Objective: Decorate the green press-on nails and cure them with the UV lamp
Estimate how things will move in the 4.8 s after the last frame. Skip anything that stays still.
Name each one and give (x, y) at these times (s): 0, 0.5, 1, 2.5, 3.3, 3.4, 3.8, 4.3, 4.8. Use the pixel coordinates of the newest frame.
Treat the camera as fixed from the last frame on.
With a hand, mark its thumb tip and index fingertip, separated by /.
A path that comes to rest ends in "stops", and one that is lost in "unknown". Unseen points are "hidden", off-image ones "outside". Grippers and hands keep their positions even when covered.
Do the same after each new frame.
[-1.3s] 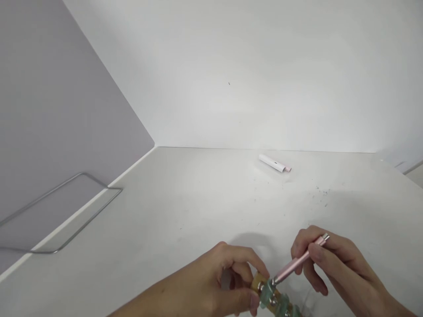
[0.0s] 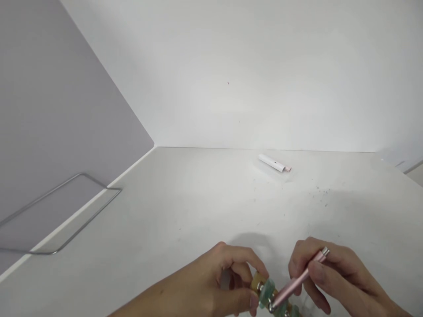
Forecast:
pink magnetic nail art pen: (300, 278) (301, 255) (298, 260) (300, 284) (301, 267) (302, 269) (300, 281) (302, 255) (303, 247)
left hand: (263, 304)/(266, 294) (264, 314)/(265, 300) (266, 310)/(265, 302) (265, 303)/(267, 293) (258, 308)/(266, 301) (259, 306)/(266, 299) (263, 300)/(266, 294) (264, 311)/(265, 299) (262, 310)/(265, 298)
right hand: (307, 259)/(296, 288) (307, 237)/(296, 263) (304, 243)/(289, 265) (310, 258)/(297, 288) (306, 245)/(295, 275) (307, 248)/(296, 277) (309, 263)/(295, 294) (305, 224)/(300, 256) (302, 220)/(303, 247)

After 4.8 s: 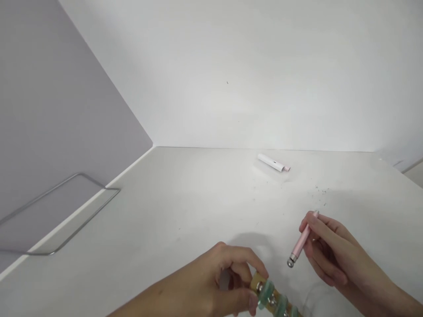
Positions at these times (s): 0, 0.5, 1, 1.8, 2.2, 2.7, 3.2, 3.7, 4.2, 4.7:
pink magnetic nail art pen: (303, 240) (301, 243) (300, 256) (306, 252) (311, 250) (300, 247) (304, 249) stops
biscuit-shaped stand with green press-on nails: (279, 304) (280, 304) (279, 298) (277, 300) (280, 290) (282, 292) stops
left hand: (263, 301)/(266, 290) (264, 307)/(267, 292) (264, 297)/(268, 290) (259, 291)/(265, 288) (257, 275)/(261, 272) (257, 277)/(264, 275) (260, 277)/(265, 275) stops
right hand: (302, 213)/(303, 240) (303, 217)/(299, 246) (304, 234)/(295, 262) (308, 226)/(304, 253) (308, 223)/(312, 253) (302, 232)/(299, 256) (304, 231)/(302, 257) (305, 231)/(304, 259) stops

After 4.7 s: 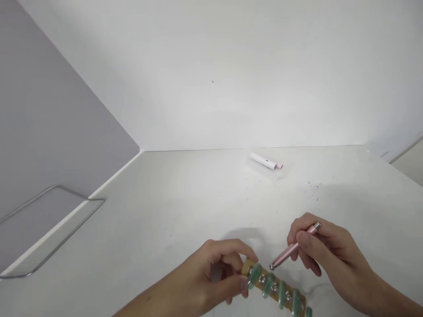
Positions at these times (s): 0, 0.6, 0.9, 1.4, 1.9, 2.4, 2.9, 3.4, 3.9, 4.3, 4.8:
pink magnetic nail art pen: (295, 246) (296, 248) (299, 251) (299, 251) (297, 251) (297, 255) (298, 258) (296, 259) (295, 262) (299, 256) (298, 249)
right hand: (296, 230)/(295, 256) (298, 234)/(295, 260) (297, 232)/(296, 258) (298, 232)/(297, 260) (298, 234)/(298, 263) (297, 236)/(297, 264) (297, 239)/(296, 268) (298, 242)/(296, 272) (297, 245)/(296, 274) (302, 236)/(297, 265) (301, 234)/(295, 261)

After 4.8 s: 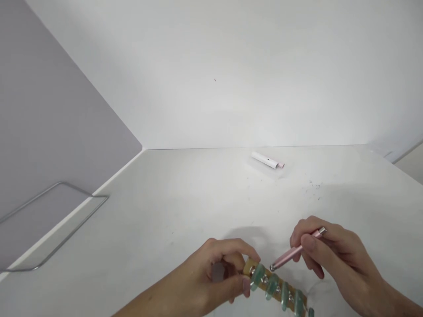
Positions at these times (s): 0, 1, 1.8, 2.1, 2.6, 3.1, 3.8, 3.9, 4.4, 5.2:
pink magnetic nail art pen: (298, 248) (295, 260) (299, 247) (298, 251) (297, 255) (297, 259) (296, 251) (299, 253) (296, 250) (297, 255)
left hand: (255, 283)/(257, 278) (256, 279)/(257, 275) (244, 278)/(251, 268) (245, 279)/(252, 269) (246, 278)/(253, 267) (246, 276)/(253, 266) (244, 275)/(253, 269) (245, 275)/(253, 269) (250, 279)/(255, 271) (253, 275)/(256, 269)
right hand: (302, 233)/(296, 261) (298, 245)/(291, 271) (298, 231)/(302, 263) (297, 234)/(301, 264) (296, 239)/(301, 268) (292, 244)/(301, 272) (294, 235)/(298, 262) (295, 234)/(299, 264) (295, 236)/(297, 263) (294, 239)/(298, 269)

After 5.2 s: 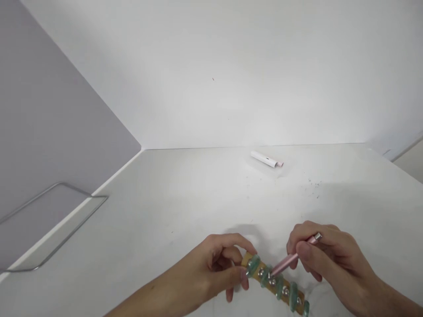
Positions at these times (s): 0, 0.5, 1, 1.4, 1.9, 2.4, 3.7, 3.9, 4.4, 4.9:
pink magnetic nail art pen: (295, 255) (295, 258) (296, 247) (297, 254) (294, 266) (296, 254) (324, 208) (306, 257) (299, 269) (287, 272)
biscuit-shaped stand with green press-on nails: (276, 284) (277, 282) (274, 292) (275, 286) (275, 285) (275, 291) (249, 233) (245, 226) (251, 236) (236, 254)
left hand: (252, 274)/(255, 268) (252, 272)/(257, 266) (249, 283)/(254, 274) (250, 277)/(255, 269) (248, 276)/(254, 268) (251, 284)/(255, 274) (224, 236)/(227, 219) (218, 233)/(224, 214) (220, 257)/(226, 230) (233, 287)/(233, 251)
right hand: (293, 240)/(296, 268) (291, 243)/(293, 269) (298, 229)/(296, 258) (295, 237)/(297, 266) (291, 250)/(293, 277) (301, 236)/(293, 262) (321, 181)/(320, 212) (294, 210)/(306, 245) (288, 224)/(297, 258) (267, 251)/(273, 268)

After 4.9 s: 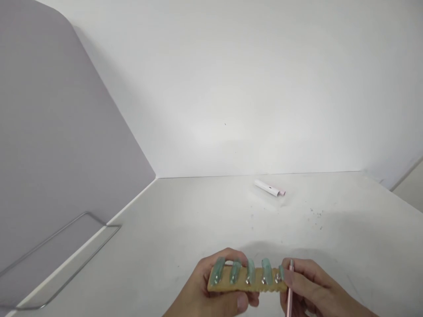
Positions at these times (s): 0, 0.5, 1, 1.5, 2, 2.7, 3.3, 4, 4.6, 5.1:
pink magnetic nail art pen: (290, 295) (299, 256) (294, 264) (297, 253) (297, 260) (293, 274) (296, 281) stops
biscuit-shaped stand with green press-on nails: (249, 277) (250, 301) (262, 300) (260, 301) (260, 306) stops
left hand: (251, 298)/(247, 275) outside/(249, 295) (262, 314)/(262, 301) (257, 314)/(260, 298) outside/(264, 306) outside/(261, 311) outside/(264, 312) outside/(262, 306) stops
right hand: (273, 275)/(279, 294) (298, 227)/(300, 257) (295, 238)/(295, 267) (290, 240)/(299, 259) (293, 250)/(293, 276) (290, 270)/(286, 288) (290, 276)/(287, 292) (295, 274)/(292, 290) (292, 275)/(285, 289) (293, 277)/(284, 291)

